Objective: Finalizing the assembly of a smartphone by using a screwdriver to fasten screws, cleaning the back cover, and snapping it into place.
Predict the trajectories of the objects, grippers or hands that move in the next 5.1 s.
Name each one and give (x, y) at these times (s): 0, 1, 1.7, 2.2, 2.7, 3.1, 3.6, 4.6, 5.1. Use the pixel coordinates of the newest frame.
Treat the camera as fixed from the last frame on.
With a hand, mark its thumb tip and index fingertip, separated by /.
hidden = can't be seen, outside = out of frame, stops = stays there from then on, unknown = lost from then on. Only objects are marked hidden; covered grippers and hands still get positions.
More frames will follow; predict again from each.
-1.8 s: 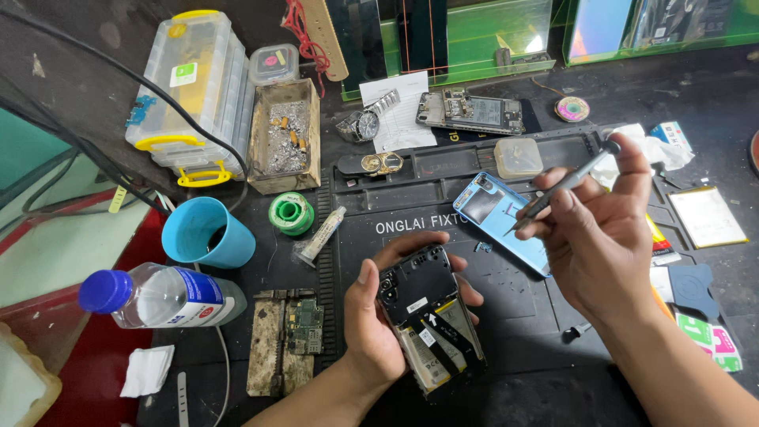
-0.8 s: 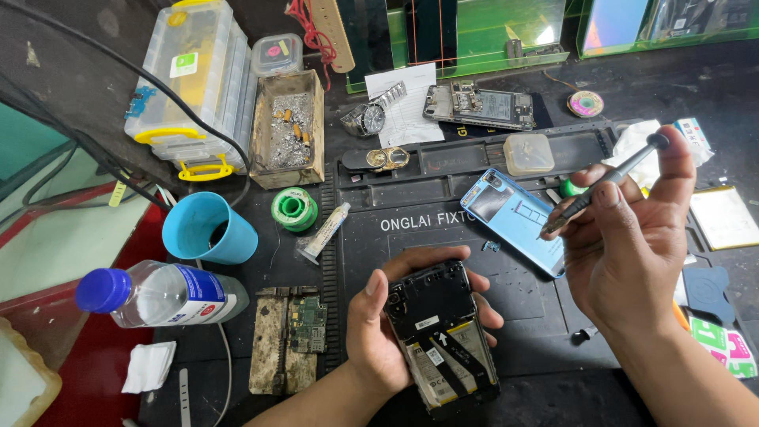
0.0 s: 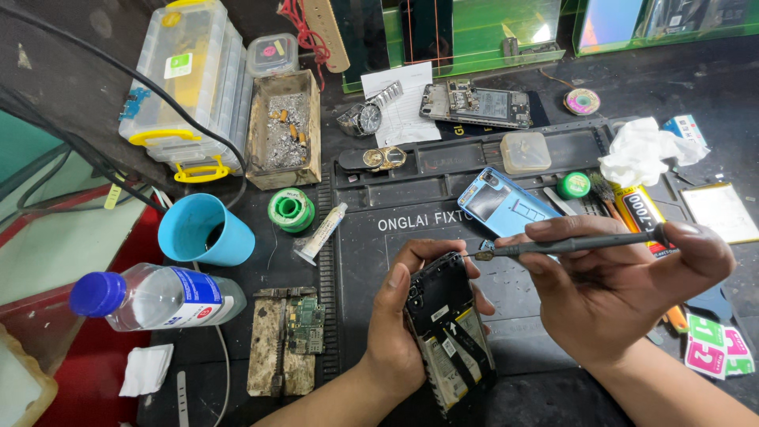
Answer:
opened smartphone with exposed battery: (449, 332) (442, 310) (433, 312) stops
gray precision screwdriver: (567, 244) (524, 239) (513, 235) (509, 241) stops
left hand: (403, 267)/(458, 251) (403, 246)/(450, 231) (415, 228)/(451, 240) stops
right hand: (527, 257)/(640, 248) (515, 249)/(559, 218) (526, 247)/(535, 214) (515, 243)/(550, 248) (498, 246)/(551, 256) (511, 244)/(538, 242) (501, 250)/(545, 248) (494, 257)/(513, 241) (488, 254)/(509, 240)

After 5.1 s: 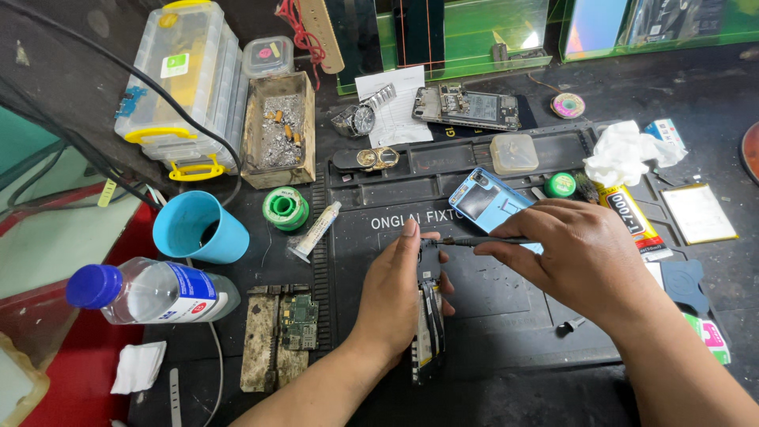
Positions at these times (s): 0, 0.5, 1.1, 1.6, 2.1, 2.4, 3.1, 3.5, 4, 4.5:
opened smartphone with exposed battery: (428, 310) (423, 294) (415, 284) (417, 286) (446, 328) (446, 327) (445, 320) (444, 320) (436, 318) (432, 314)
gray precision screwdriver: (498, 241) (574, 205) (570, 174) (566, 179) (533, 191) (514, 199) (524, 213) (524, 218) (534, 194) (538, 192)
left hand: (409, 222)/(443, 240) (385, 219)/(438, 222) (369, 219)/(421, 210) (372, 217)/(422, 212) (457, 251)/(491, 259) (466, 259)/(482, 260) (459, 253)/(469, 260) (456, 250)/(467, 257) (369, 228)/(478, 234) (381, 227)/(449, 233)
right hand: (480, 252)/(501, 238) (564, 224)/(585, 202) (559, 200)/(588, 114) (550, 202)/(577, 131) (526, 201)/(564, 135) (506, 214)/(535, 149) (496, 243)/(563, 174) (492, 247)/(566, 186) (531, 195)/(558, 144) (539, 189)/(562, 143)

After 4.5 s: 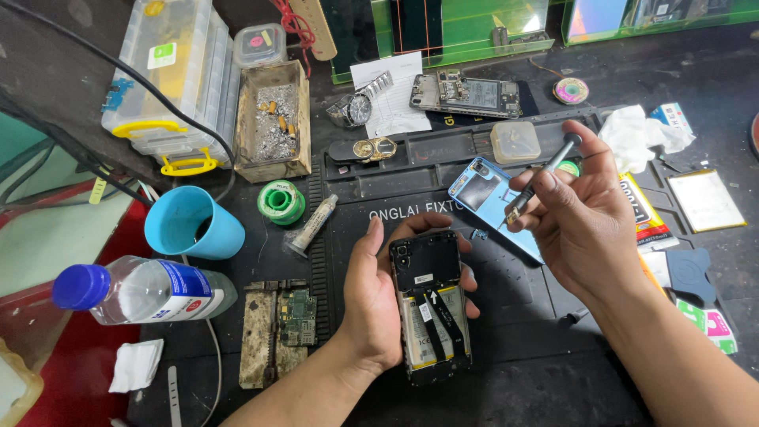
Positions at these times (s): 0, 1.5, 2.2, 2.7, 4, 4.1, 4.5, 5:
opened smartphone with exposed battery: (432, 307) (437, 289) (428, 287) (435, 293) (434, 290) (431, 290) (434, 293) (433, 286)
gray precision screwdriver: (541, 180) (505, 236) (493, 260) (506, 249) (493, 258) (483, 261) (498, 263) (495, 254)
left hand: (378, 219)/(448, 225) (384, 232)/(435, 206) (382, 223)/(424, 207) (409, 224)/(450, 217) (406, 218)/(448, 216) (403, 217)/(445, 215) (408, 223)/(449, 215) (405, 217)/(446, 208)
right hand: (541, 177)/(566, 128) (492, 255)/(574, 213) (493, 274)/(542, 240) (518, 260)/(529, 240) (492, 281)/(499, 244) (487, 275)/(494, 258) (488, 275)/(530, 263) (502, 274)/(520, 250)

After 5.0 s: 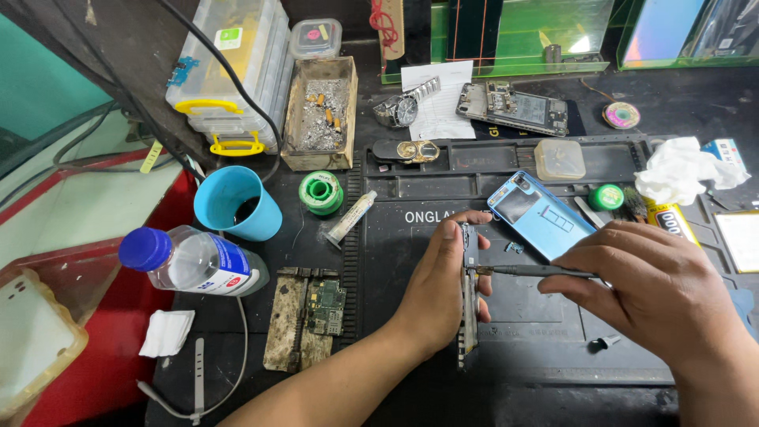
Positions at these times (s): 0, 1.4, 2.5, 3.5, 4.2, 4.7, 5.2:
opened smartphone with exposed battery: (470, 294) (431, 258) (431, 259) (408, 241) stops
gray precision screwdriver: (540, 270) hidden (482, 194) stops
blue phone back cover: (541, 217) (541, 217) (546, 227) (504, 287) stops
left hand: (451, 222)/(490, 219) (367, 197)/(414, 178) (364, 197)/(412, 179) (335, 190)/(380, 166) (330, 188)/(380, 163) (333, 188)/(380, 165) (337, 186)/(380, 162)
right hand: (544, 291)/(566, 269) (568, 222)/(554, 179) (567, 237)/(583, 208) (483, 333)/(490, 279) (582, 183)/(587, 176) (564, 161)/(563, 154) (754, 298)/(713, 367)

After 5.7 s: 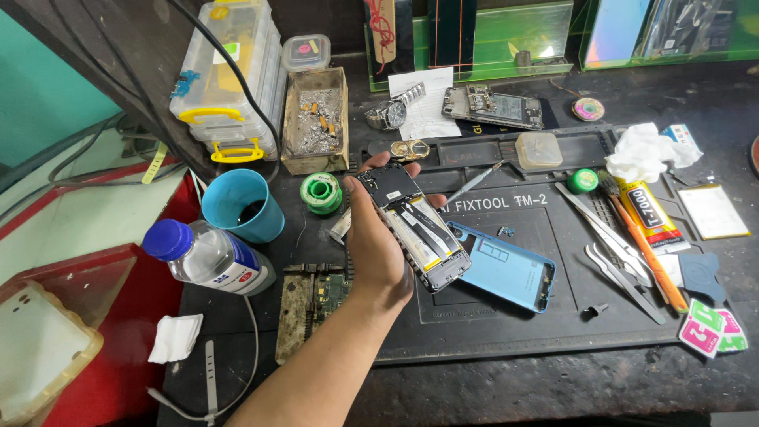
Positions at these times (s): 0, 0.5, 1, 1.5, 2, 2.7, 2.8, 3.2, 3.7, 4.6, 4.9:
opened smartphone with exposed battery: (413, 227) (405, 229) (391, 227) (401, 226) (395, 222) (377, 209) (375, 209) (399, 209) (463, 236) (466, 255) (451, 247)
blue phone back cover: (503, 267) (503, 267) (503, 267) (503, 267) (503, 267) (497, 248) (497, 203) (549, 147) (490, 201) (496, 215) (489, 204)
SIM card tray: (495, 251) (495, 251) (495, 251) (495, 251) (490, 237) (508, 221) stops
left hand: (347, 182)/(385, 158) (344, 184)/(383, 161) (343, 181)/(382, 159) (338, 180)/(377, 156) (331, 179)/(369, 154) (306, 180)/(340, 146) (302, 182)/(336, 147) (316, 179)/(354, 151) (434, 211)/(470, 171) (450, 219)/(474, 177) (430, 207)/(460, 168)

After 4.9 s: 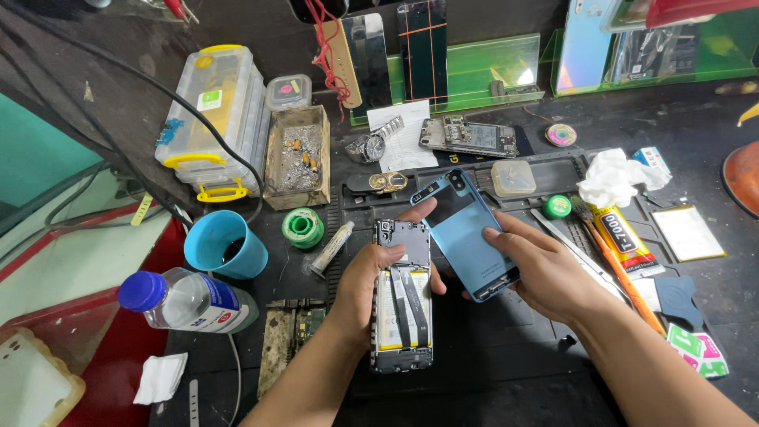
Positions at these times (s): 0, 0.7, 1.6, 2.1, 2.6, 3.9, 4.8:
opened smartphone with exposed battery: (402, 297) (414, 302) (426, 326) (399, 367) stops
blue phone back cover: (466, 235) (472, 220) (469, 234) (407, 254) (422, 272) (380, 249) (401, 258)
orange-handled brush: (617, 264) (617, 264) (606, 259) (602, 257) (543, 265) (445, 331) (451, 295)
left hand: (400, 246)/(432, 203) (412, 255)/(437, 225) (457, 267)/(422, 268) (379, 224)/(432, 215) (385, 229)/(425, 198) (338, 222)/(388, 202) (359, 223)/(414, 220)
right hand: (482, 238)/(462, 226) (478, 249)/(470, 217) (500, 226)/(497, 216) (604, 272)/(624, 281) (585, 304)/(565, 269) (515, 356)/(484, 320) (492, 323)/(473, 297)

